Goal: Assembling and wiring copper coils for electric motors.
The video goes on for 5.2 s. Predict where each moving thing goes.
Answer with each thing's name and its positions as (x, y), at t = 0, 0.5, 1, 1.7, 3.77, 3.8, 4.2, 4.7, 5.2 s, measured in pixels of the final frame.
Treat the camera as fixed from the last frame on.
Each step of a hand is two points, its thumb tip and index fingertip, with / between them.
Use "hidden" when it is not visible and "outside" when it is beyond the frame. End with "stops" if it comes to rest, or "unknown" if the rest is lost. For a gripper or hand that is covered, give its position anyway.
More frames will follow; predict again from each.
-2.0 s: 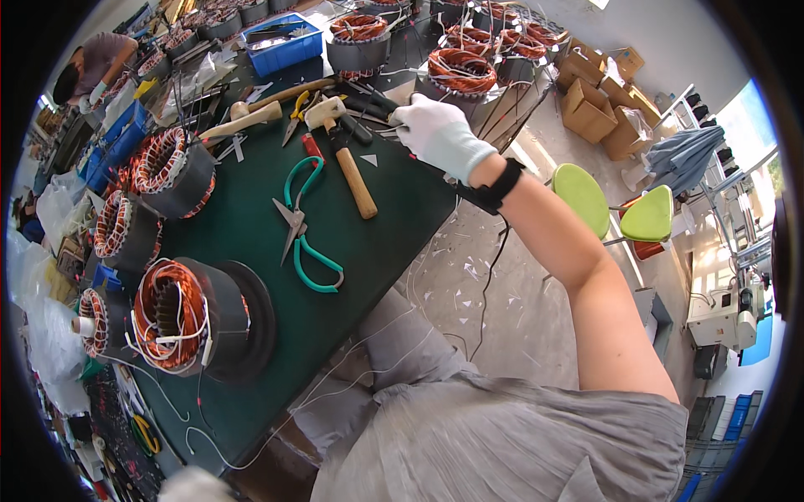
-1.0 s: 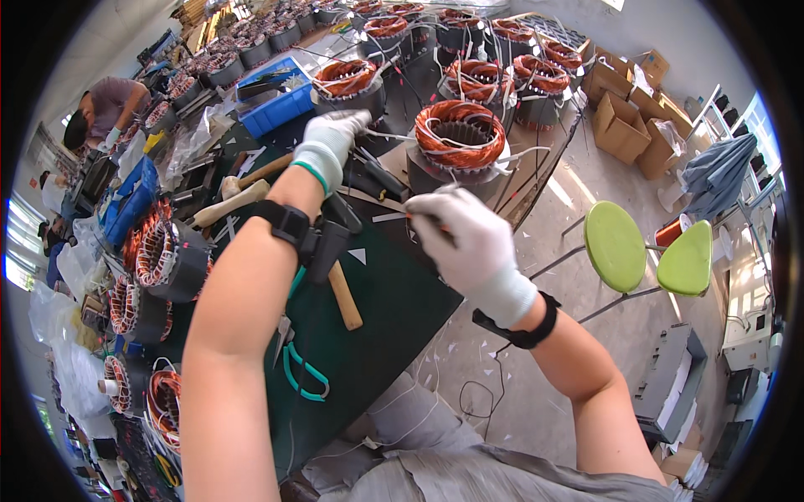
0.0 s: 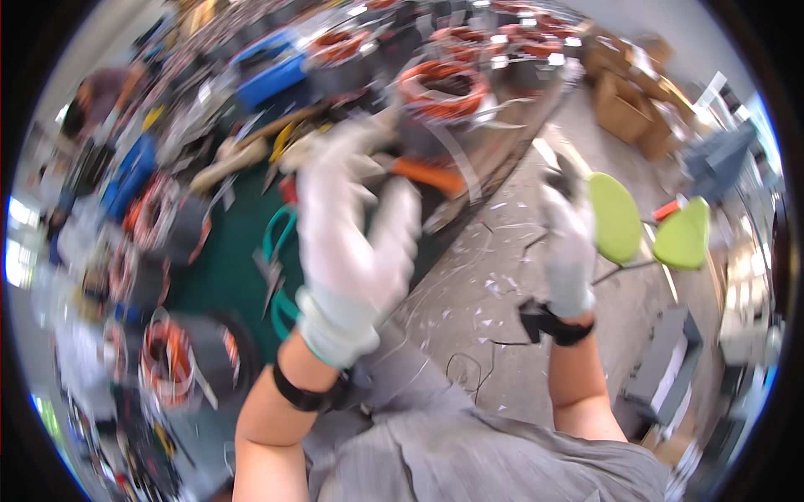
white lacing cord: (386, 389) (386, 389) (392, 376) (403, 338) hidden hidden hidden hidden hidden
left hand: (428, 206)/(399, 143) (322, 484)/(325, 467) (198, 443)/(199, 431) (186, 400)/(152, 381) (152, 299)/(154, 284) (158, 302)/(161, 287) (174, 306)/(176, 302) (175, 286)/(172, 287) (164, 271)/(167, 269)
right hand: (557, 187)/(556, 164) (445, 363)/(432, 353) (297, 386)/(271, 375) (203, 309)/(200, 300) (234, 340)/(223, 319) (232, 339)/(221, 318) (193, 337)/(188, 311) (199, 295)/(196, 305) (199, 298)/(204, 315)

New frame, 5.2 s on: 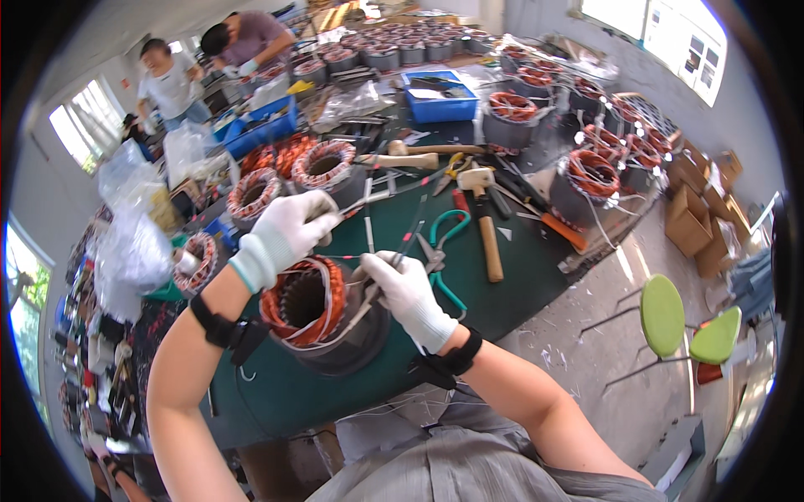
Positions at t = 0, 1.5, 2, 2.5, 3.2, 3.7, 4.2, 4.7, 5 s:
round black turntable stand: (349, 345) (349, 345) (349, 345) (349, 345) (349, 345) (369, 320) (357, 337) (359, 336) (345, 343)
white lacing cord: hidden (406, 405) (410, 406) (415, 404) (435, 367) (437, 356) (436, 355) (438, 364) (461, 363)
left hand: (333, 218)/(330, 220) (313, 368)/(304, 353) (326, 357)/(289, 321) (342, 370)/(323, 352) (247, 345)/(267, 343) (349, 320)/(325, 290) (338, 351)/(300, 298) (338, 329)/(307, 294) (314, 313)/(306, 295)
right hand: (365, 256)/(357, 275) (410, 329)/(386, 321) (403, 340)/(385, 329) (401, 347)/(381, 327) (410, 297)/(393, 291) (390, 232)/(373, 267) (383, 230)/(368, 271) (345, 236)/(354, 259) (346, 244)/(373, 276)

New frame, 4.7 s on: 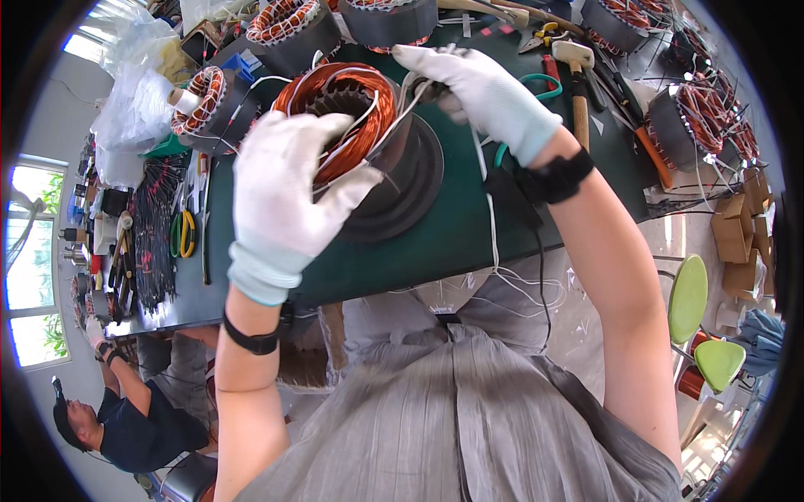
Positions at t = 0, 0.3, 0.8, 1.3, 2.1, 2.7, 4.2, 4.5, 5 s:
motor stator with loose copper windings and lead wires: (345, 125) (340, 124) (345, 129) (348, 119) (321, 127) (320, 127) (337, 125) (331, 128) (325, 127)
white lacing cord: (495, 257) (520, 264) (490, 292) (532, 258) (467, 294) hidden hidden (461, 288) (510, 165)
thin metal lacing needle: hidden hidden hidden hidden hidden hidden (367, 177) (367, 160) hidden
left hand: (375, 179)/(337, 121) (343, 152)/(336, 124) (334, 147)/(331, 121) (329, 155)/(328, 122) (325, 192)/(310, 185) (320, 189)/(310, 180) (309, 196)/(311, 123) (299, 101)/(325, 91) (356, 243)/(352, 201)
right hand: (407, 55)/(413, 91) (407, 66)/(430, 121) (470, 206)/(444, 203) (506, 117)/(499, 95) (386, 182)/(377, 165) (374, 235)/(349, 202) (387, 209)/(362, 221) (370, 182)/(395, 175) (652, 278)/(654, 245)

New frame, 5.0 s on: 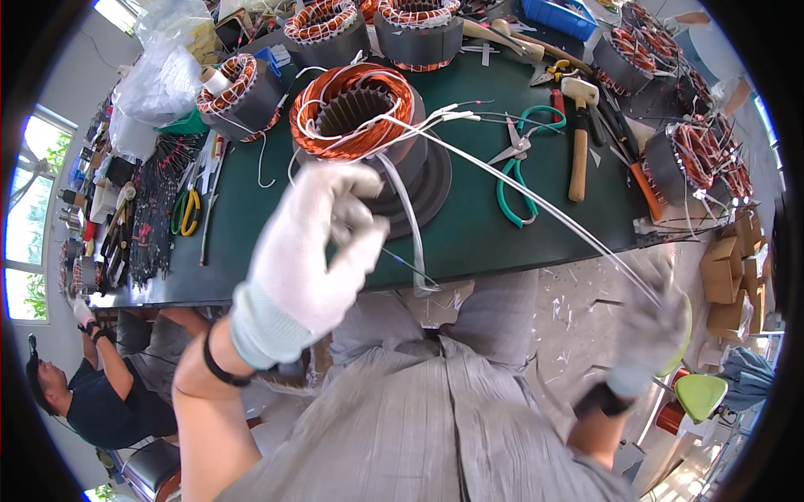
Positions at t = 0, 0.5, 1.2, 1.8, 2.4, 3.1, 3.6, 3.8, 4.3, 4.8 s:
white lacing cord: (515, 188) (433, 216) (453, 223) (431, 212) (384, 212) (397, 213) (412, 203) (401, 207) (402, 207) (408, 206)
left hand: (372, 228)/(375, 188) (371, 253)/(364, 212) (373, 229)/(399, 228) (382, 229)/(398, 223) (390, 359)/(405, 360) (405, 315)/(375, 311) (393, 307)/(386, 271) (412, 285)/(426, 240) (412, 281)/(428, 256) (412, 303)/(421, 287)
right hand: (642, 305)/(645, 274) (636, 321)/(631, 291) (574, 390)/(565, 399) (611, 364)/(609, 358) (397, 289)/(374, 284) (417, 298)/(417, 292) (439, 288)/(432, 298) (445, 261)/(427, 298) (445, 265)/(424, 286) (433, 286)/(426, 284)

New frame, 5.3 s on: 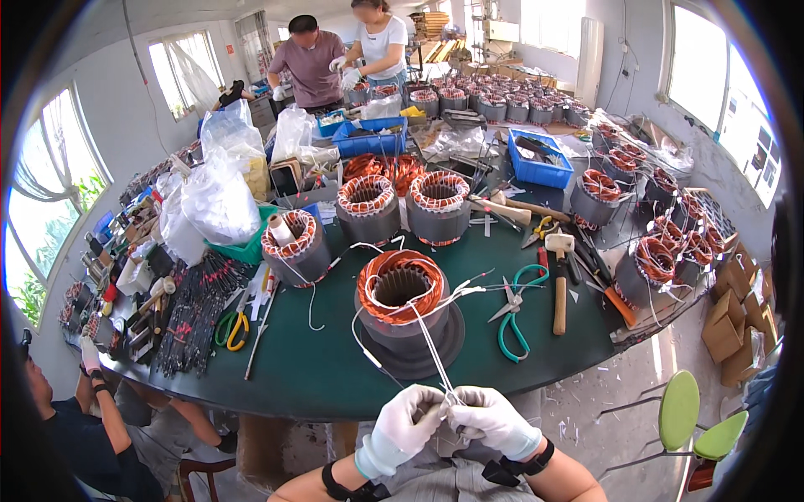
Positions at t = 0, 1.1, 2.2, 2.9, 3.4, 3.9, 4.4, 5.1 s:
white lacing cord: (431, 349) (463, 340) (459, 356) (426, 336) (425, 321) (441, 345) (424, 333) (420, 332)
left hand: (440, 406)/(443, 399) (364, 370)/(367, 356) (346, 351)/(349, 347) (347, 346)/(345, 343) (339, 344)/(342, 340) (319, 333)/(322, 328) (365, 349)/(368, 339) (392, 316)/(399, 310)
right hand: (451, 410)/(444, 412) (535, 406)/(521, 407) (549, 447)/(540, 445) (421, 359)/(432, 361) (433, 336)/(437, 319) (487, 322)/(468, 318) (472, 323)/(454, 306) (426, 301)/(419, 300)

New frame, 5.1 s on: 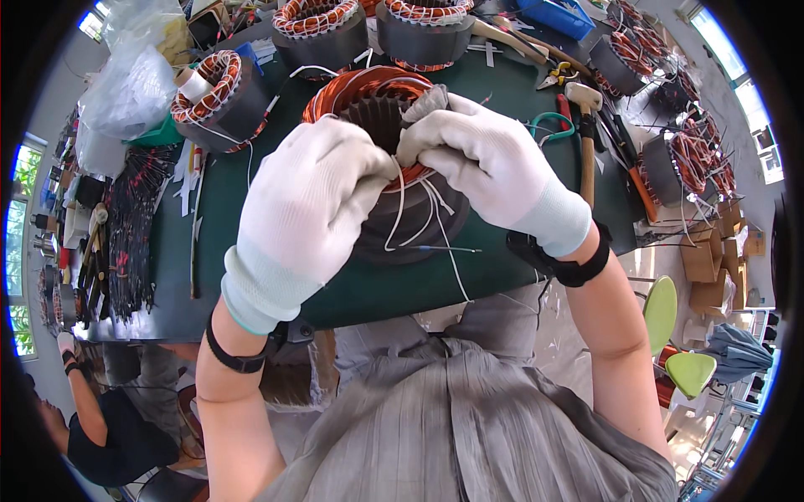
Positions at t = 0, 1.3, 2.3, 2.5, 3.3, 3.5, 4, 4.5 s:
white lacing cord: (421, 207) (394, 206) (427, 200) (427, 204) (429, 201) (370, 206) (399, 220) (401, 218)
left hand: (369, 181)/(381, 169) (355, 231)/(360, 218) (315, 225)/(320, 219) (331, 226)/(332, 219) (351, 223)/(344, 216) (383, 216)/(373, 210) (408, 212)/(398, 200) (411, 208)/(400, 197)
right hand: (429, 151)/(416, 150) (427, 236)/(409, 213) (511, 139)/(494, 144) (497, 137)/(482, 145) (518, 156)/(499, 154) (443, 200)/(430, 190) (467, 176)/(430, 172) (455, 193)/(431, 184)

